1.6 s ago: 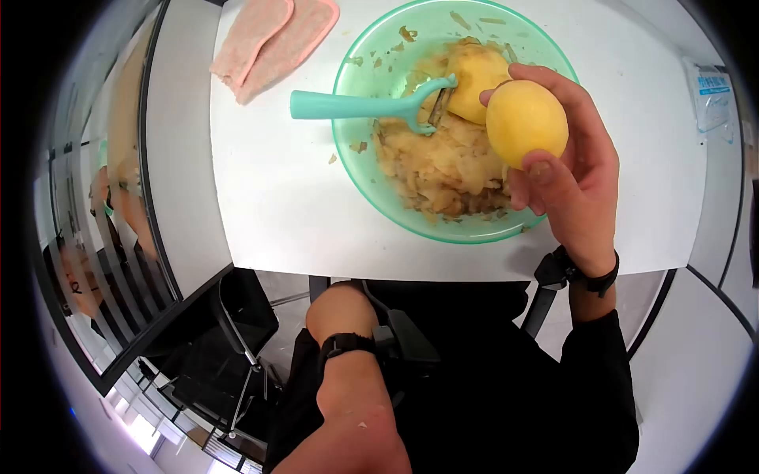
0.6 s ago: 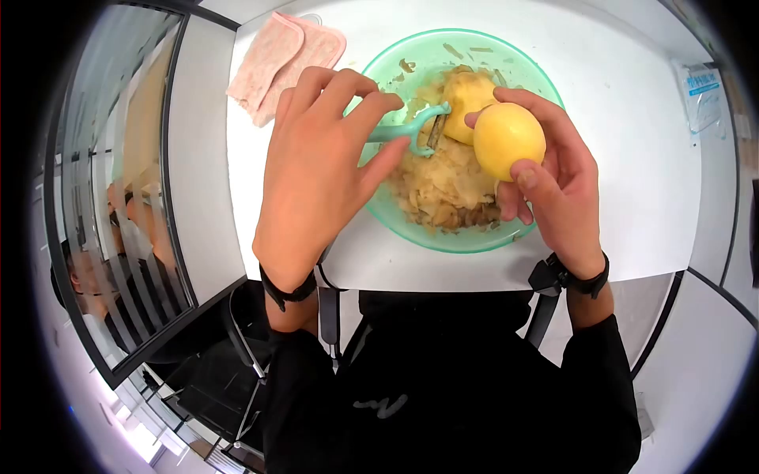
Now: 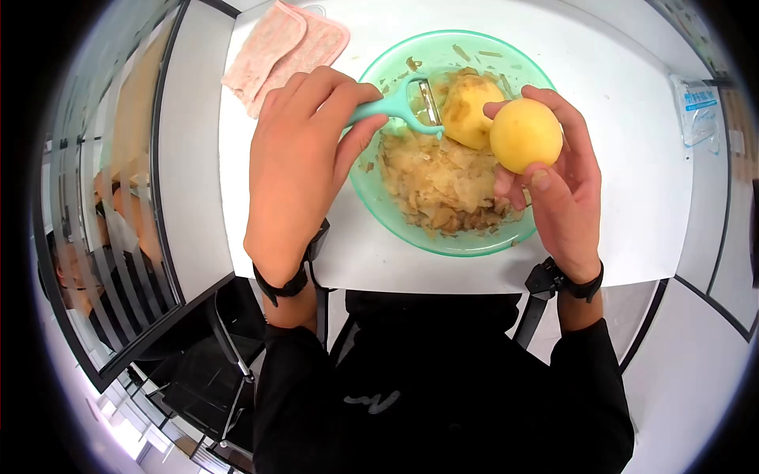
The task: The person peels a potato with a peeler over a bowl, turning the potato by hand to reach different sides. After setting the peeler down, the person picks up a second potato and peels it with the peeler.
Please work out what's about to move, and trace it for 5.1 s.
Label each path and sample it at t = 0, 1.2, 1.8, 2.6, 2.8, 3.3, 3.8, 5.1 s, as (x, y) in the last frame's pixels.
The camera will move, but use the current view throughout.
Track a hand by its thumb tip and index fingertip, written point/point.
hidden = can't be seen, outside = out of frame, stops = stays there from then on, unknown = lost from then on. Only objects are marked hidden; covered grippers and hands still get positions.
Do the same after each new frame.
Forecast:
teal Y-shaped peeler: (379, 108) (385, 130) stops
smooth peeled yellow potato: (525, 135) (521, 144) (520, 145) (522, 140) (523, 140) (520, 140) (519, 144) (514, 148)
right hand: (525, 170)/(525, 93) (529, 164)/(521, 97) (529, 166)/(519, 100) (524, 165)/(519, 96) (527, 165)/(521, 97) (530, 161)/(518, 96) (529, 162)/(517, 100) (516, 177)/(512, 107)

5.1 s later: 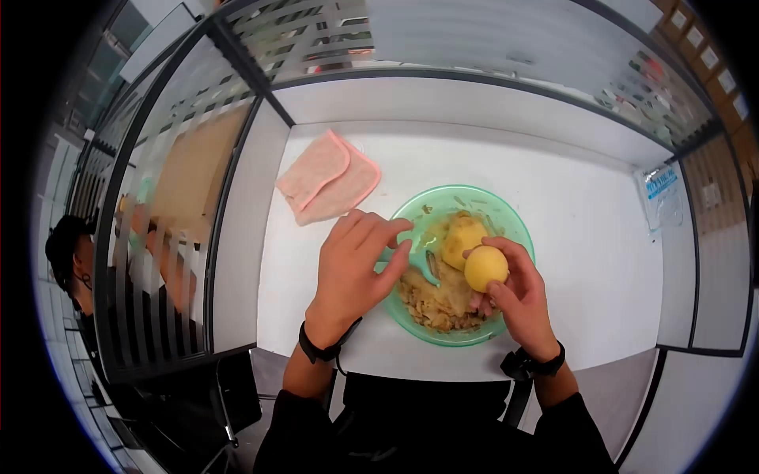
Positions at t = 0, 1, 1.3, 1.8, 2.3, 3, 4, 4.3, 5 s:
left hand: (399, 243)/(407, 228) (402, 244)/(411, 235) (403, 244)/(406, 237) (403, 242)/(402, 237) outside outside (394, 234)/(390, 235) (409, 243)/(402, 241) (394, 260)/(396, 243)

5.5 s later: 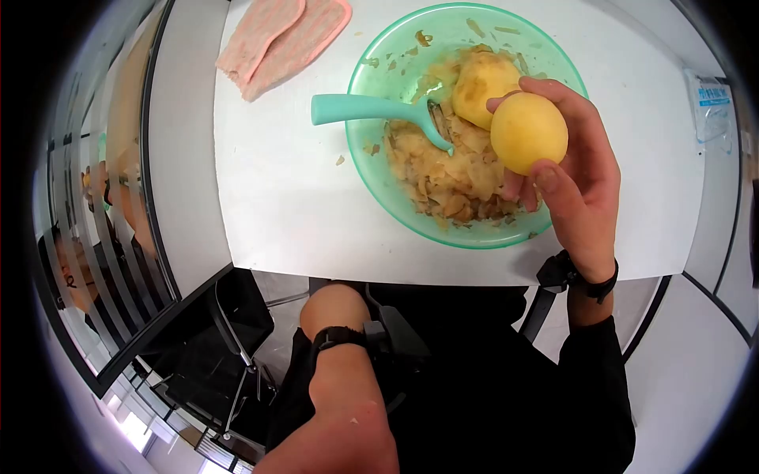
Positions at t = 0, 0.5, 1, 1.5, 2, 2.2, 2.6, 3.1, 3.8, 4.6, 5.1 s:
teal Y-shaped peeler: (391, 109) (391, 109) (391, 109) (391, 109) (391, 109) (391, 109) (391, 109) (391, 109) (391, 109) (393, 55) (432, 94)
smooth peeled yellow potato: (529, 133) (530, 130) (532, 127) (532, 127) (530, 128) (529, 128) (527, 133) (527, 128) (531, 122) (539, 120) (545, 117)
right hand: (540, 156)/(531, 80) (541, 153)/(530, 78) (533, 163)/(527, 83) (535, 158)/(527, 80) (531, 164)/(527, 83) (529, 165)/(526, 84) (525, 169)/(523, 88) (528, 165)/(524, 87) (531, 158)/(527, 80) (550, 143)/(534, 74) (550, 145)/(543, 74)

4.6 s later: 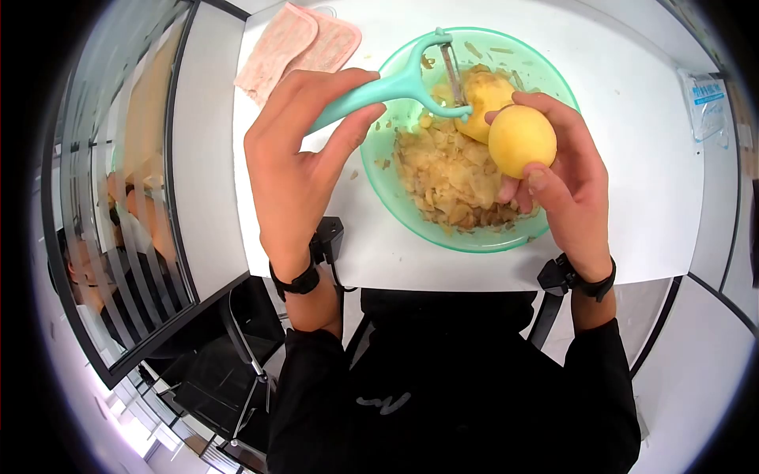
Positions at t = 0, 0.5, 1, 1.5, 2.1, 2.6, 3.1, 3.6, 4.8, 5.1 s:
teal Y-shaped peeler: (394, 88) (428, 122) (422, 113) (415, 109) (414, 96) (419, 110) (428, 123) (444, 138) (441, 130) (447, 136)
smooth peeled yellow potato: (522, 141) (528, 137) (530, 135) (536, 135) (547, 135) (556, 129) (549, 130) (541, 128) (537, 138) (539, 137)
left hand: (378, 116)/(366, 85) (403, 142)/(408, 104) (404, 137)/(407, 102) (398, 127)/(401, 98) (405, 117)/(408, 89) (421, 131)/(410, 105) (431, 144)/(414, 116) (439, 154)/(426, 124) stops
right hand: (529, 162)/(519, 97) (531, 162)/(527, 97) (535, 164)/(532, 94) (540, 163)/(539, 94) (548, 155)/(545, 87) (577, 151)/(548, 87) (565, 153)/(556, 82) (550, 155)/(543, 85) (540, 162)/(536, 94) (542, 162)/(538, 95)

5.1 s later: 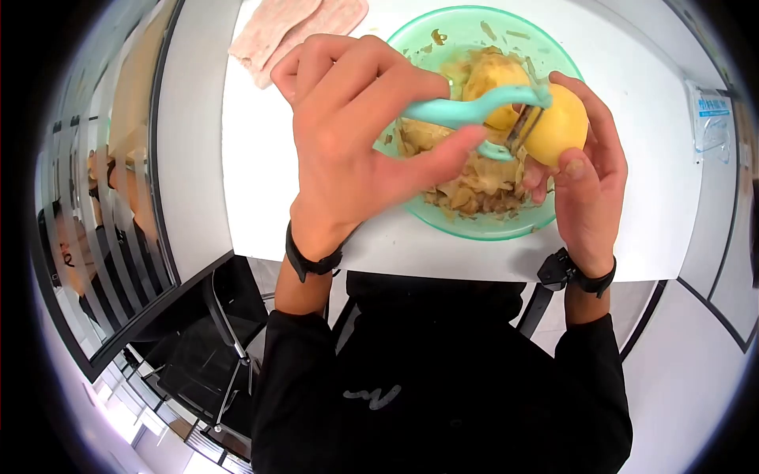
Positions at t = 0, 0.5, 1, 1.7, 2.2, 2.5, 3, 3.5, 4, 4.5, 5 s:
teal Y-shaped peeler: (457, 114) (459, 103) (462, 103) (480, 126) (443, 110) (445, 112) (443, 111) (434, 101) (434, 106) (416, 92) (419, 97)
smooth peeled yellow potato: (554, 124) (559, 129) (559, 126) (557, 124) (559, 126) (565, 122) (555, 126) (566, 125) (550, 119) (538, 126) (541, 130)
left hand: (444, 132)/(432, 97) (433, 121)/(422, 89) (458, 131)/(446, 95) (438, 126)/(430, 95) (440, 124)/(413, 95) (445, 126)/(416, 100) (438, 122)/(418, 96) (436, 112)/(413, 89) (434, 111)/(411, 94) (422, 101)/(404, 87) (434, 108)/(406, 89)
right hand: (558, 150)/(554, 82) (572, 149)/(556, 78) (576, 150)/(557, 78) (570, 152)/(557, 80) (567, 154)/(563, 85) (579, 148)/(556, 82) (555, 162)/(555, 75) (572, 151)/(558, 83) (542, 150)/(559, 76) (520, 160)/(543, 89) (526, 167)/(547, 90)

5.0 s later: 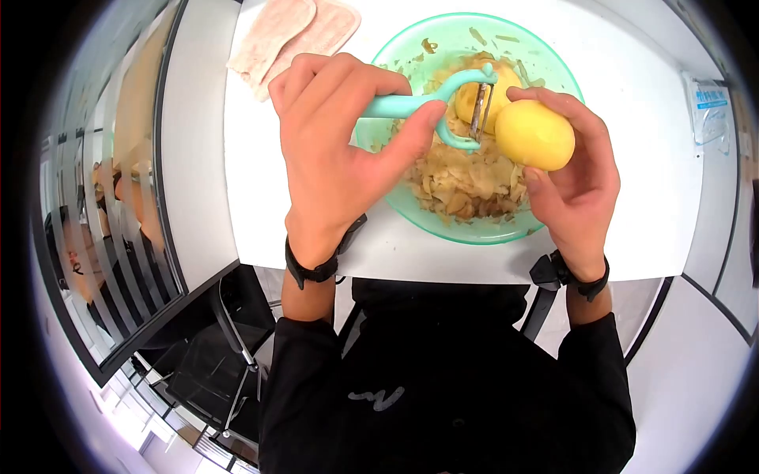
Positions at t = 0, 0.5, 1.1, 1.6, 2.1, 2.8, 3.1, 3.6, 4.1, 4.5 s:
teal Y-shaped peeler: (413, 107) (441, 136) (438, 126) (428, 115) (414, 114) (410, 126) (412, 128) (415, 123) stops
smooth peeled yellow potato: (535, 134) (530, 140) (536, 139) (545, 144) (547, 144) (530, 138) stops
left hand: (428, 117)/(399, 99) (433, 142)/(413, 119) (432, 131)/(411, 110) (430, 120)/(412, 105) (427, 118)/(402, 104) (421, 113)/(397, 114) (419, 116)/(398, 115) (425, 113)/(403, 110) stops

